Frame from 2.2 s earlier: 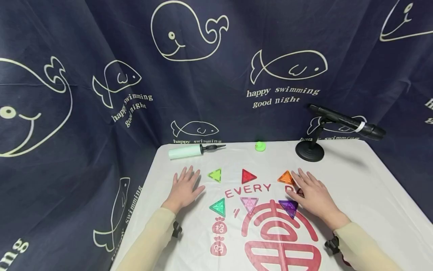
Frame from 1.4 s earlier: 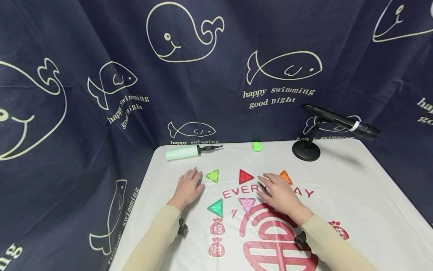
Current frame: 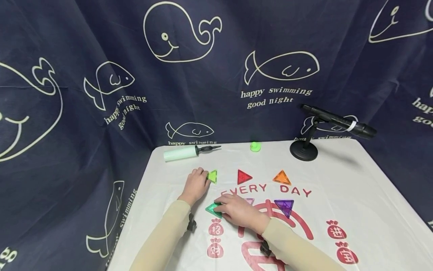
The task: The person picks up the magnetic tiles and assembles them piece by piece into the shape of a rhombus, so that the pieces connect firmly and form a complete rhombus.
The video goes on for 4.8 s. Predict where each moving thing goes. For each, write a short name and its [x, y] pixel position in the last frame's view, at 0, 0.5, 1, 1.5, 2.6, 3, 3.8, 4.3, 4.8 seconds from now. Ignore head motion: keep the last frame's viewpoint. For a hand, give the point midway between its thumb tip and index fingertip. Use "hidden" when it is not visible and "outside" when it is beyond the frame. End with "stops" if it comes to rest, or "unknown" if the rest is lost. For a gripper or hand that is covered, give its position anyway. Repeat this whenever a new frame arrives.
teal green triangular tile: [214, 209] [214, 209] [216, 206] [220, 200] [220, 189] [218, 185] [218, 181] stops
left hand: [213, 177] [213, 177] [213, 178] [211, 177] [209, 179] [213, 182] [216, 183] stops
right hand: [221, 214] [221, 215] [223, 213] [226, 205] [226, 192] [225, 188] [224, 187] stops

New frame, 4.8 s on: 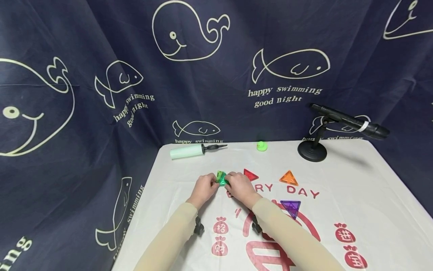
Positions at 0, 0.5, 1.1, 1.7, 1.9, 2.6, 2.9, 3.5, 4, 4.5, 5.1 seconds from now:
red triangular tile: [250, 175] [250, 175] [248, 176] [248, 176] [249, 176] [244, 177] [240, 178] [234, 178] [231, 177] stops
right hand: [229, 184] [234, 177] [256, 176] [257, 177] [257, 177] [253, 179] [248, 181] [241, 182] [237, 184] [234, 182] [233, 182]

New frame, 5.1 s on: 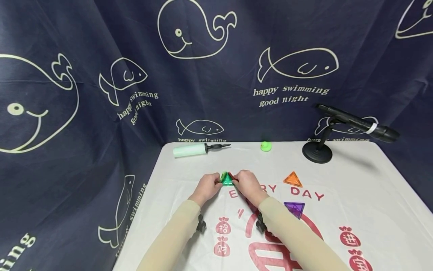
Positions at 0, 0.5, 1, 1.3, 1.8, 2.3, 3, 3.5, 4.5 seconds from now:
pink triangular tile: [253, 204] [253, 204] [253, 204] [253, 204] [253, 204] [253, 204] [255, 205] [254, 204] [252, 195]
left hand: [224, 185] [225, 185] [225, 185] [224, 183] [239, 192] [253, 202] [255, 203] [252, 203] [251, 198]
right hand: [236, 182] [236, 182] [236, 181] [239, 180] [265, 175] [294, 176] [300, 180] [299, 180] [293, 182]

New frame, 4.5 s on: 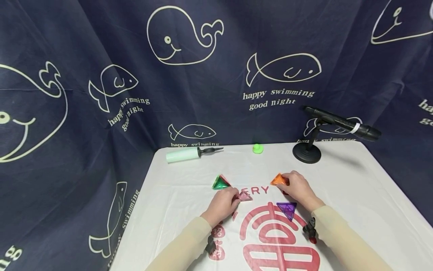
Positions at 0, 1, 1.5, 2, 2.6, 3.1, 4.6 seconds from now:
pink triangular tile: [245, 196] [245, 189] [245, 186] stops
orange triangular tile: [279, 181] [264, 184] [258, 185] [251, 187] stops
left hand: [243, 200] [246, 193] stops
right hand: [284, 182] [269, 187] [263, 188] [257, 190] [257, 190] [255, 191] [277, 194]

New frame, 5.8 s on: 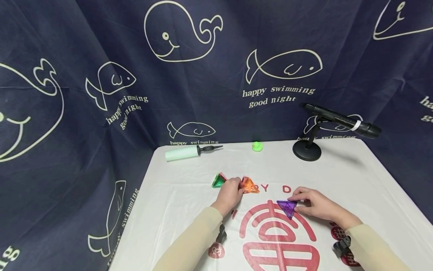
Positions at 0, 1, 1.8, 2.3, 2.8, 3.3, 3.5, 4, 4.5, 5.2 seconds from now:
purple triangular tile: [288, 207] [289, 205] [285, 198] [279, 193] [274, 190] [267, 187] [264, 187] [260, 186] [257, 183] [255, 182]
right hand: [296, 206] [296, 204] [295, 199] [291, 197] [285, 196] [277, 195] [274, 195] [270, 194] [265, 191] [262, 189]

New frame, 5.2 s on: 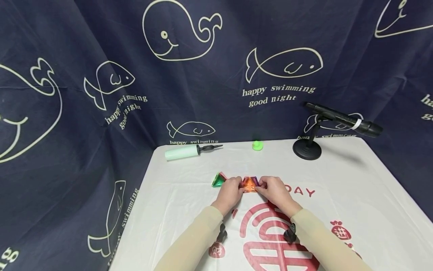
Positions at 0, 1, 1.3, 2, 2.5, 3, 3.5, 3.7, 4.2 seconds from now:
left hand: [247, 188] [247, 189] [247, 190] [247, 190] [247, 189] [246, 183] [224, 172] [218, 172] [220, 176]
right hand: [262, 189] [261, 190] [261, 190] [261, 190] [261, 189] [259, 186] [261, 178] [259, 178] [255, 181]

